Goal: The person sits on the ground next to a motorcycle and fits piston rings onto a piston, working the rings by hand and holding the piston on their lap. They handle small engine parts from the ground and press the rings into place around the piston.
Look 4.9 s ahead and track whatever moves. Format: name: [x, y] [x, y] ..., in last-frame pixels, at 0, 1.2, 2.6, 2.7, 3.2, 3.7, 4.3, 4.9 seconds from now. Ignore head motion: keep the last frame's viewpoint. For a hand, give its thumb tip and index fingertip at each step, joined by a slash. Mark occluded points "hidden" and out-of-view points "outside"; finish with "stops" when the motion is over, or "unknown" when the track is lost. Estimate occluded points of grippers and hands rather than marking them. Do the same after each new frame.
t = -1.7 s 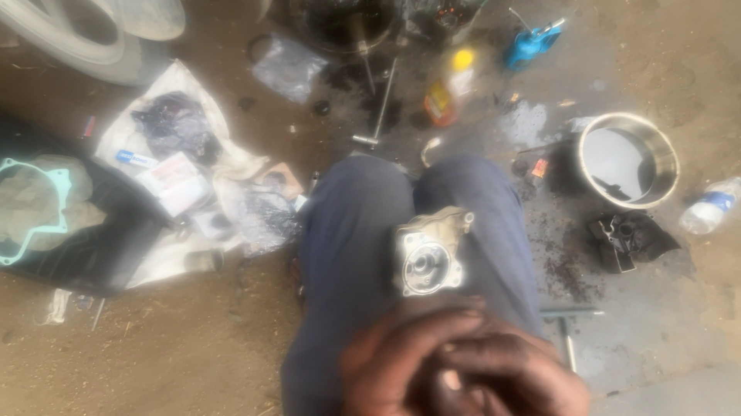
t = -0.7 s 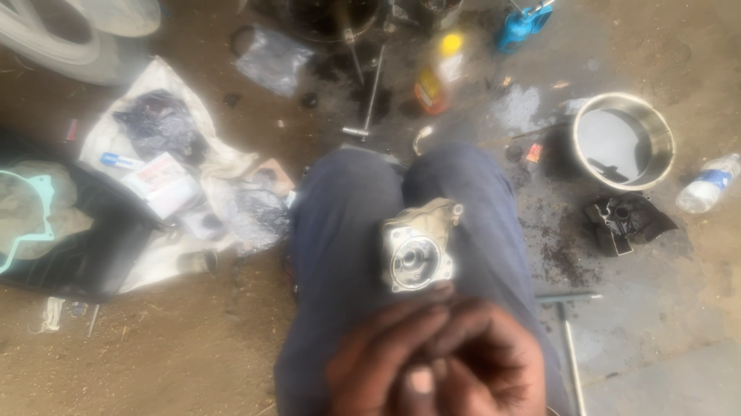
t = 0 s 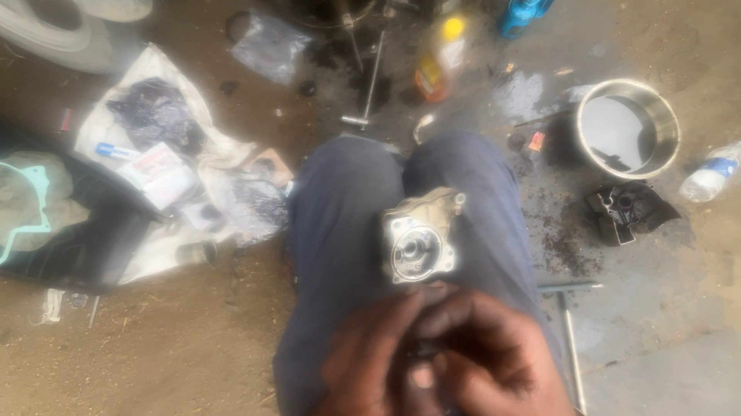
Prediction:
black round brush holder with wires: [424, 350] [425, 300] [433, 297] [436, 298] [431, 297] stops
left hand: [417, 358]/[420, 296] [419, 338]/[404, 300] [403, 322]/[418, 285] [408, 325]/[419, 282] [412, 316]/[418, 291] [412, 313]/[411, 290] [406, 306]/[413, 286] [410, 317]/[414, 283]
right hand: [444, 363]/[427, 340] [453, 301]/[447, 278] [464, 304]/[444, 282] [468, 300]/[445, 281] [459, 300]/[441, 281] [451, 302]/[434, 281] [454, 295]/[432, 272] [458, 289]/[434, 269]

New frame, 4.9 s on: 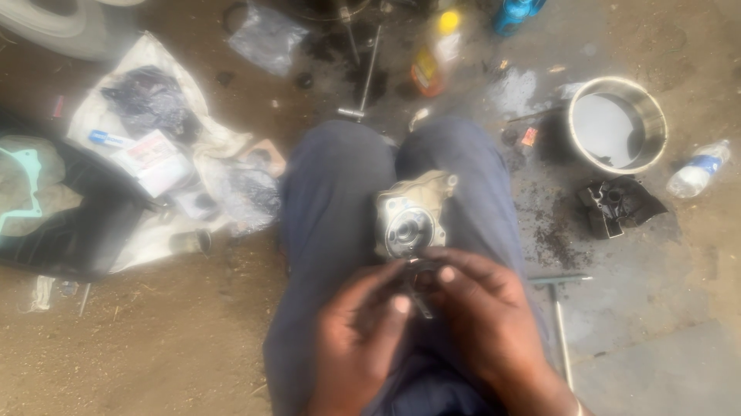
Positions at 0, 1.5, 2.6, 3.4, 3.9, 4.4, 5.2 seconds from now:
silver cast metal housing: [412, 220] [412, 220] [412, 220] [412, 220] [412, 220] [404, 221] [396, 257]
black round brush holder with wires: [423, 278] [412, 285] [412, 285] [419, 282] [427, 299] [466, 257] [513, 256]
left hand: [401, 301]/[406, 268] [394, 300]/[394, 273] [390, 307]/[391, 268] [393, 313]/[391, 280] [396, 305]/[399, 286] [407, 285]/[364, 195] [386, 308]/[421, 216]
right hand: [449, 275]/[426, 255] [438, 287]/[418, 270] [443, 303]/[423, 269] [448, 305]/[436, 281] [447, 332]/[438, 311] [475, 299]/[485, 234] [544, 296]/[528, 222]

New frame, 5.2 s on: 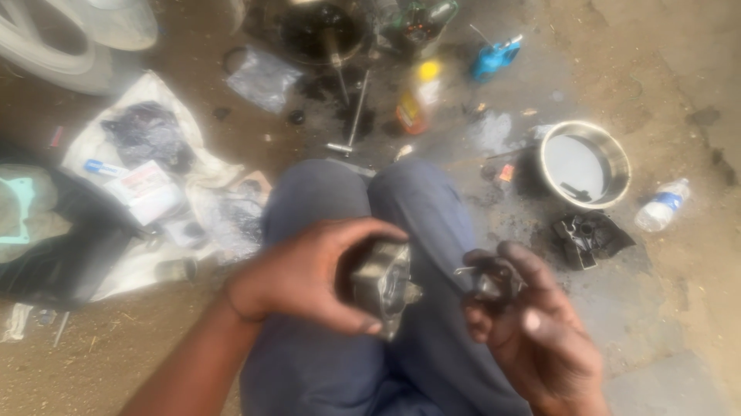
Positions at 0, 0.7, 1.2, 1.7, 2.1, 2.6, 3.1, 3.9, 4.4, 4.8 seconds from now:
silver cast metal housing: [383, 285] [410, 300] [411, 303] [412, 305] [411, 305] [409, 302] [407, 303] [409, 296] [408, 304] [405, 297]
black round brush holder with wires: [492, 283] [445, 301] [439, 302] [432, 305] [426, 304] [422, 302] [419, 302] [415, 295] [412, 310] [407, 302]
left hand: [373, 334]/[407, 244] [404, 341]/[434, 257] [406, 347]/[437, 263] [404, 346]/[438, 263] [402, 348]/[439, 266] [407, 347]/[439, 264] [407, 345]/[437, 263] [407, 336]/[421, 241] [409, 306]/[403, 233] [410, 291]/[409, 235]
right hand: [521, 322]/[505, 251] [451, 343]/[457, 280] [447, 345]/[451, 293] [444, 349]/[446, 297] [443, 337]/[447, 290] [445, 330]/[443, 285] [437, 338]/[432, 286] [455, 301]/[444, 255] [429, 299]/[421, 265] [419, 292]/[420, 263]

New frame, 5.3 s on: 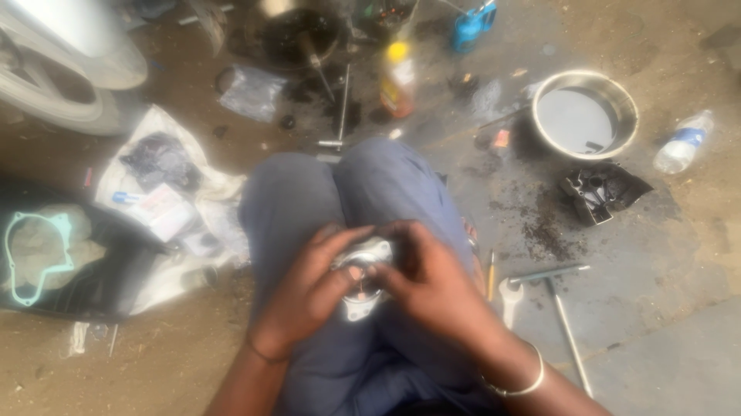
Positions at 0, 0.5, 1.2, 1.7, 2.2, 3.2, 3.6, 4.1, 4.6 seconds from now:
silver cast metal housing: [365, 275] [368, 280] [367, 276] [370, 275] [367, 278] [352, 250] [349, 234] [355, 231] [370, 230]
black round brush holder with wires: [364, 281] [368, 282] [365, 280] [368, 278] [366, 280] [347, 251] [340, 241] [350, 246] [364, 251]
left hand: [355, 267]/[372, 232] [356, 278]/[370, 234] [345, 275]/[365, 232] [345, 269]/[365, 234] [343, 271]/[363, 234] [334, 248]/[337, 225] [321, 249]/[316, 230] [333, 264]/[328, 238] [356, 268]/[333, 222]
right hand: [374, 267]/[379, 236] [387, 296]/[382, 243] [379, 286]/[377, 238] [379, 281]/[383, 237] [383, 291]/[375, 233] [378, 269]/[377, 212] [412, 305]/[422, 245] [371, 272]/[362, 249] [381, 261]/[367, 242]

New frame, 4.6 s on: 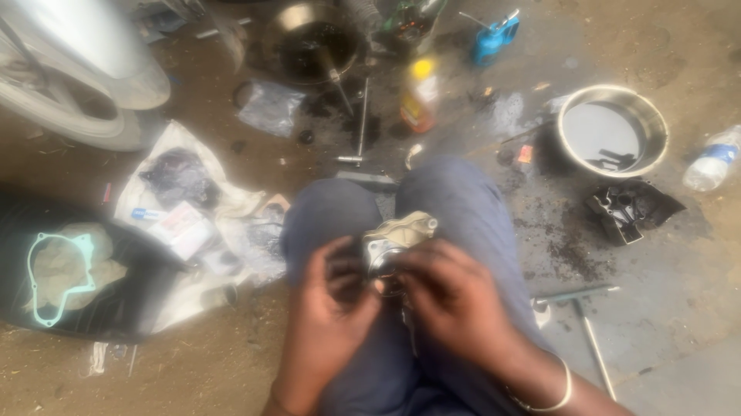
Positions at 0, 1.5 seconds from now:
silver cast metal housing: [395, 248] [377, 269]
black round brush holder with wires: [390, 270] [374, 289]
left hand: [382, 288]/[356, 240] [349, 301]/[365, 281]
right hand: [407, 281]/[394, 262] [373, 339]/[358, 321]

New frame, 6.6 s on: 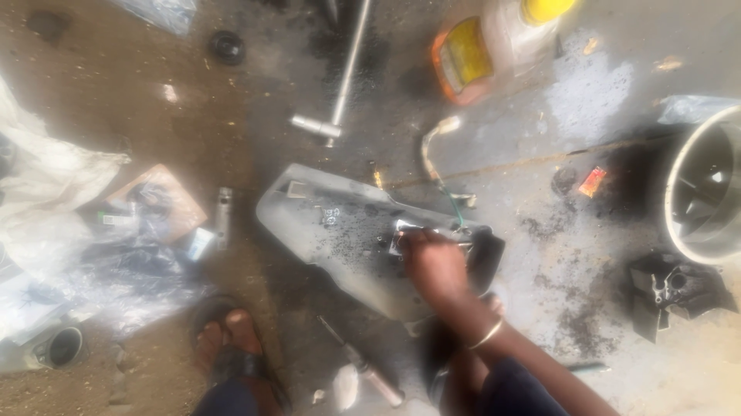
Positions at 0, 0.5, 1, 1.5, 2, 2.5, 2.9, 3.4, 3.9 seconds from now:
right hand: [409, 239]/[410, 240] [434, 252]/[435, 244] [589, 384]/[595, 360] outside outside outside outside outside outside

